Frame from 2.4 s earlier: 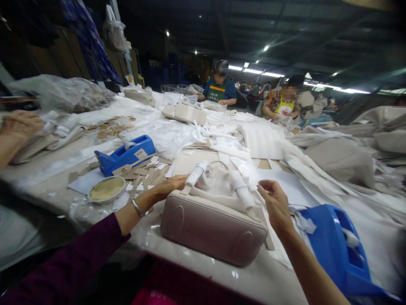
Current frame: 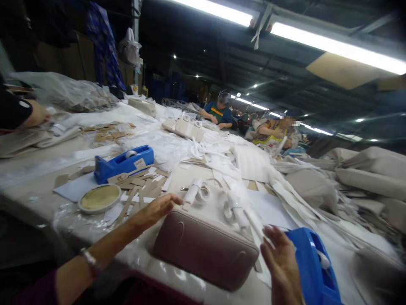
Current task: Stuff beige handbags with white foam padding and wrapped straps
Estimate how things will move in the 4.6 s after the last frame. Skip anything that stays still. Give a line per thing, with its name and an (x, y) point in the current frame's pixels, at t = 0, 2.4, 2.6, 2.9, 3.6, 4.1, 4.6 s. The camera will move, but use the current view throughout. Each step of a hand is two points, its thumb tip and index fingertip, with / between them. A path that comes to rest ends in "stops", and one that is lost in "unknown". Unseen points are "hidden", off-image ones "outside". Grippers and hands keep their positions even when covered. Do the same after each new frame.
beige handbag with wrapped straps: (208, 231) (178, 224) (201, 228) (207, 229) (209, 229) (213, 231) (212, 231)
left hand: (177, 202)/(184, 201) (177, 241)/(179, 222) (180, 224)/(179, 225) (185, 216)/(184, 221) (191, 212)/(187, 216) (198, 217)/(203, 212) (212, 225)/(218, 219)

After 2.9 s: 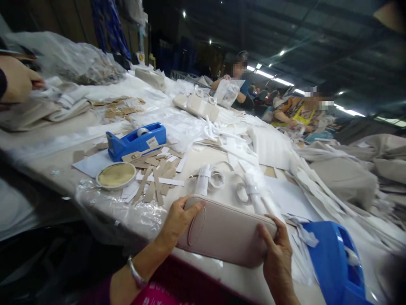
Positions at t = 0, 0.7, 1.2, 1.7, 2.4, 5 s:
beige handbag with wrapped straps: (228, 219) (230, 218) (233, 220) (232, 220) (225, 215) (236, 226)
left hand: (204, 203)/(202, 207) (209, 199)/(204, 202) (217, 204)/(222, 199) (231, 213)/(237, 207) (227, 215)/(232, 201) (233, 227)/(235, 213)
right hand: (264, 227)/(268, 218) (259, 219)/(259, 213) (255, 216)/(252, 215) (252, 185)/(252, 181) (234, 207)/(229, 196) (316, 243)/(303, 234)

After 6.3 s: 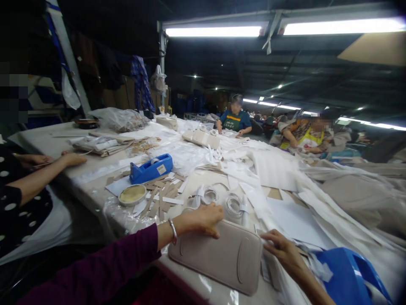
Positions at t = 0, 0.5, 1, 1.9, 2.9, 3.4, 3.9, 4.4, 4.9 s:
beige handbag with wrapped straps: (217, 241) (218, 240) (217, 234) (217, 220) (218, 208) (219, 208) (220, 216) (214, 231) (213, 221)
right hand: (265, 246)/(260, 244) (254, 249)/(249, 247) (253, 226)/(250, 220) (217, 181)/(217, 179) (221, 185)/(212, 182) (213, 188)/(206, 189) (226, 193)/(224, 193) (227, 221)/(221, 210) (223, 224)/(218, 224)

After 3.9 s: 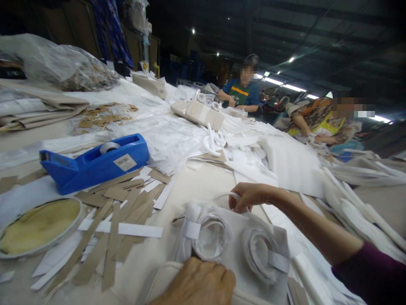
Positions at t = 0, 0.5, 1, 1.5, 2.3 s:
beige handbag with wrapped straps: (228, 267) outside (218, 293) (210, 302) outside
left hand: (223, 296)/(223, 294) outside/(227, 301) outside outside/(204, 286) (209, 292)/(212, 282)
right hand: (238, 214)/(232, 211) outside/(240, 284) (238, 298)/(225, 291) outside/(218, 291) outside/(226, 300)

